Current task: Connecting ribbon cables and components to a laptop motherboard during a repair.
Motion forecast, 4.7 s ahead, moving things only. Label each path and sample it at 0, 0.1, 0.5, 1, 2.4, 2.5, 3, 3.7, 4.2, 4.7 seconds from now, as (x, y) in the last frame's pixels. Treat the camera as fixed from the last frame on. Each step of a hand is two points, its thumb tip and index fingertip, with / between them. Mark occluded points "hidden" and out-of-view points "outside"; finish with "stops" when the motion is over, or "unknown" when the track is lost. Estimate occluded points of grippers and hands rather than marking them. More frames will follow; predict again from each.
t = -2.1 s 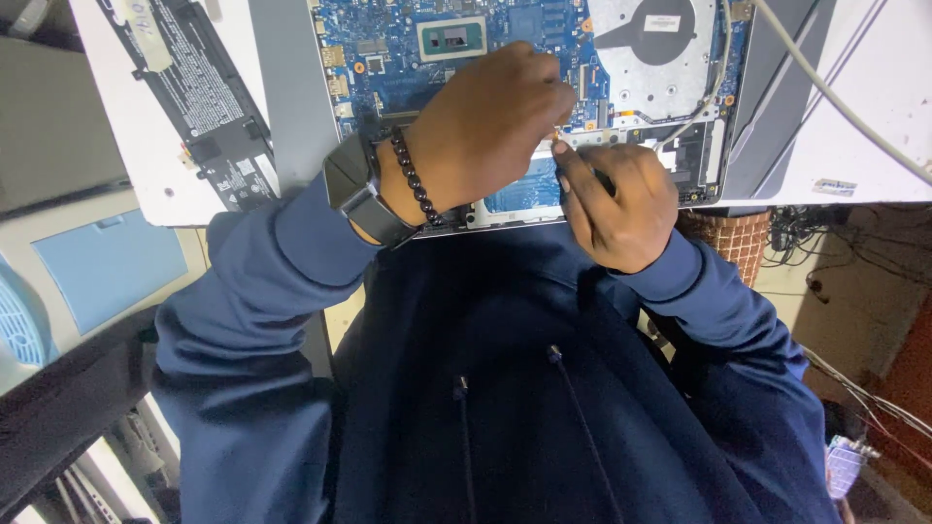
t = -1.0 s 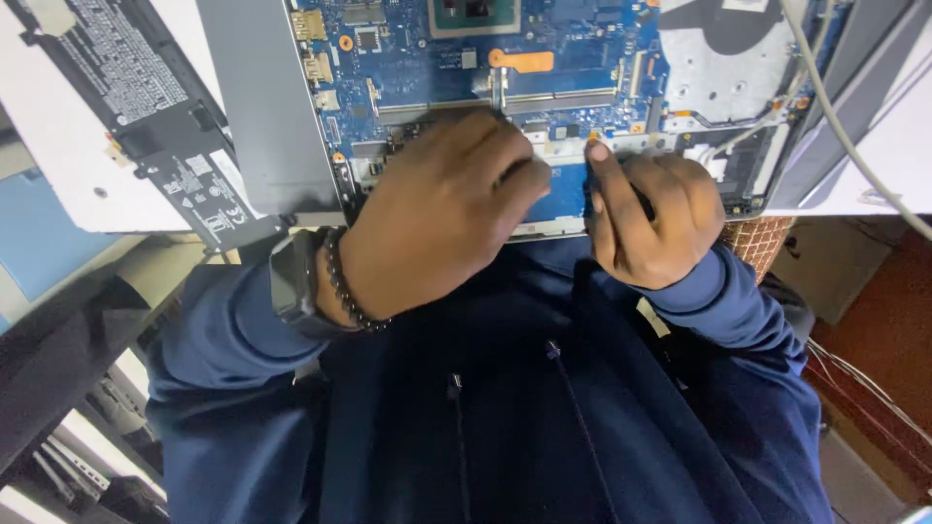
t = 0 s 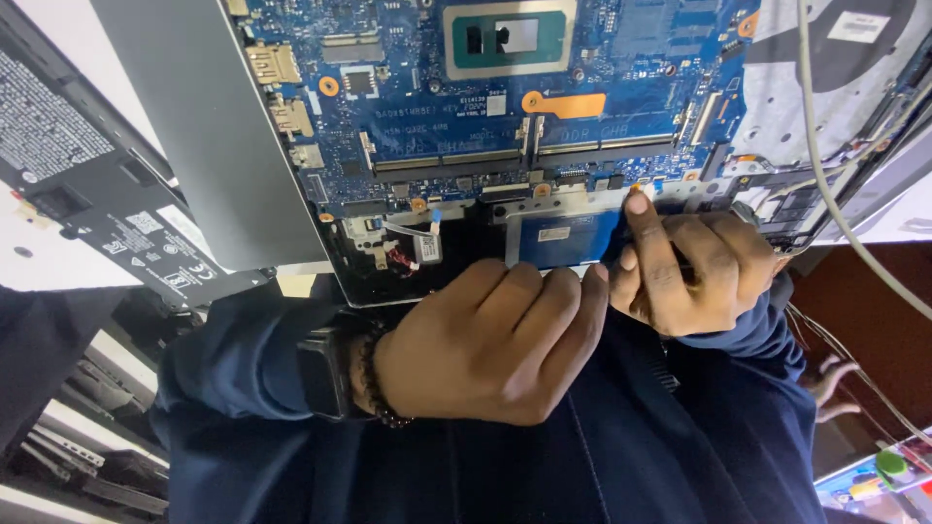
left hand: (595, 311)/(599, 274) (593, 302)/(597, 271) (581, 286)/(580, 258) (573, 276)/(576, 250) (573, 252)/(560, 233) (568, 246)/(559, 230) (558, 256)/(550, 229) (627, 194)/(600, 228) (635, 193)/(603, 241) (629, 215)/(596, 217)
right hand: (632, 257)/(644, 197) (633, 256)/(645, 195) (636, 263)/(651, 192) (629, 256)/(653, 190) (627, 257)/(661, 190) (626, 258)/(665, 190) (625, 260)/(660, 186) (663, 187)/(644, 195) (662, 191)/(663, 190) (636, 168)/(660, 189)

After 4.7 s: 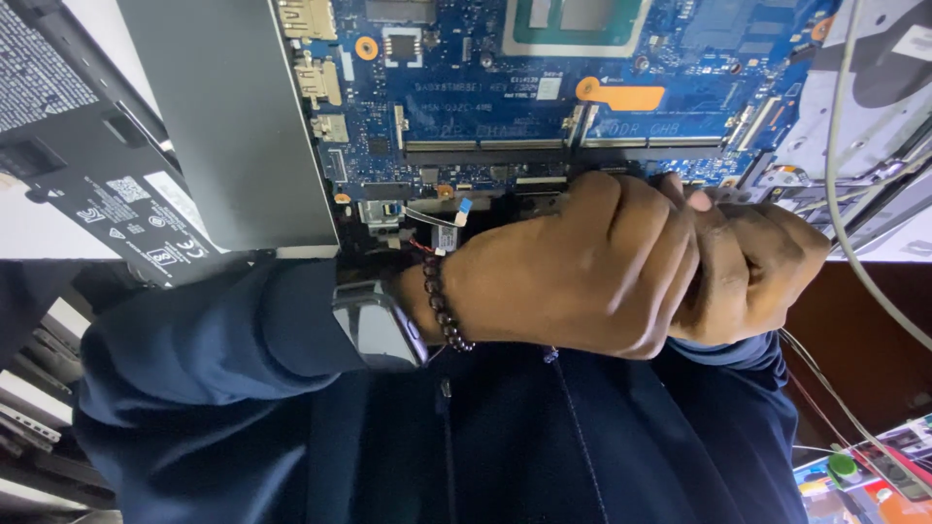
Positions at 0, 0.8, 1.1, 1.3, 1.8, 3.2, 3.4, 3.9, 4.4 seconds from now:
left hand: (683, 224)/(639, 223) (718, 187)/(646, 235) (694, 206)/(670, 201) (697, 202)/(667, 201) (694, 213)/(677, 202) (690, 213)/(642, 235) (691, 193)/(647, 203) (683, 251)/(655, 219) (671, 223)/(657, 201)
right hand: (674, 173)/(703, 198) (674, 256)/(711, 193) (689, 226)/(701, 194) (677, 226)/(694, 209) (688, 237)/(696, 220) (709, 278)/(704, 250) (724, 292)/(709, 255) (728, 289)/(715, 269) (720, 290)/(710, 271)

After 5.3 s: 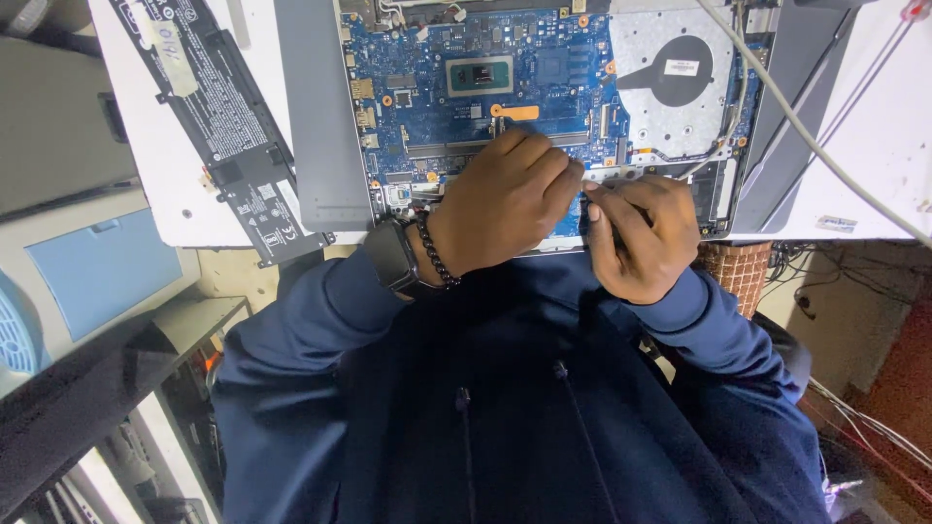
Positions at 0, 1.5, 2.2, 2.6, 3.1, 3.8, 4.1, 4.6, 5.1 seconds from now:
left hand: (574, 185)/(570, 169) (589, 189)/(605, 167) (592, 193)/(601, 171) (598, 200)/(600, 178) (599, 201)/(634, 164) (595, 201)/(636, 163) (593, 199)/(629, 162) stops

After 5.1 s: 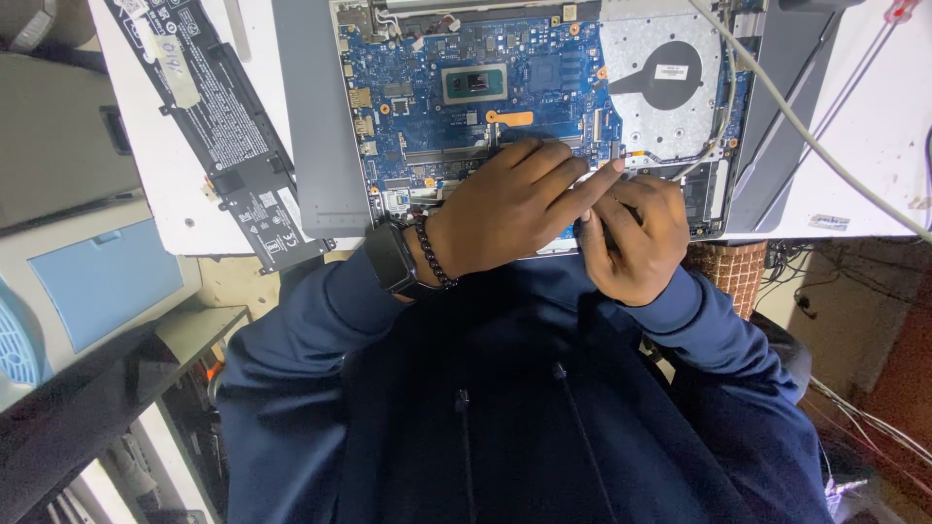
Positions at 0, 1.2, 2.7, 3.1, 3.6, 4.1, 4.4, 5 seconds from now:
left hand: (589, 200)/(620, 164) (592, 197)/(618, 165) (576, 182)/(563, 150) (586, 156)/(567, 142) (575, 149)/(549, 166) (580, 154)/(551, 169) (584, 162)/(561, 166) (572, 145)/(550, 168)
right hand: (589, 207)/(587, 196) (589, 206)/(589, 196) (580, 190)/(586, 174) (588, 195)/(592, 187) (580, 209)/(589, 195) (580, 188)/(588, 171) (583, 198)/(586, 179) (583, 205)/(586, 183)

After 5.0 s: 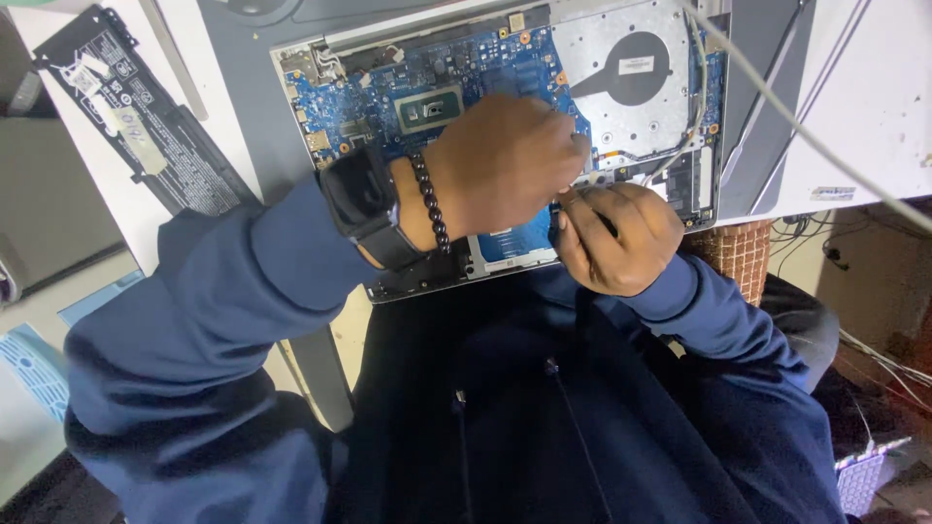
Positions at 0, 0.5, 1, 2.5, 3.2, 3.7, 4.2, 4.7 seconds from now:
left hand: (548, 155)/(526, 183) (561, 164)/(535, 192) (553, 143)/(561, 147) (528, 131)/(520, 140) (529, 131)/(526, 142) stops
right hand: (564, 219)/(565, 195) (564, 217)/(569, 200) (562, 212)/(558, 182) (560, 190)/(560, 170) (539, 173)/(552, 165) (552, 173)/(560, 167) stops

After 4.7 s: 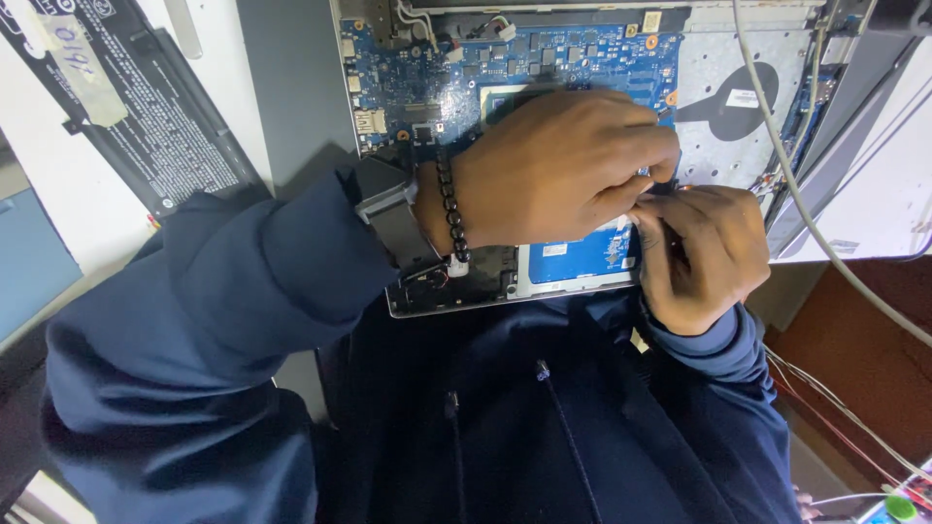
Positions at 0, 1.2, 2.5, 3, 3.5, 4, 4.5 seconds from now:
left hand: (649, 168)/(636, 184) (648, 169)/(634, 182) (635, 166)/(639, 168) (648, 166)/(650, 155) (593, 248)/(616, 217) (601, 242)/(627, 209) (600, 245)/(619, 216)
right hand: (639, 209)/(644, 203) (635, 216)/(652, 222) (614, 206)/(631, 204) (592, 212)/(611, 211) (626, 222)/(636, 218) (641, 232)/(639, 213) (631, 232)/(634, 216)

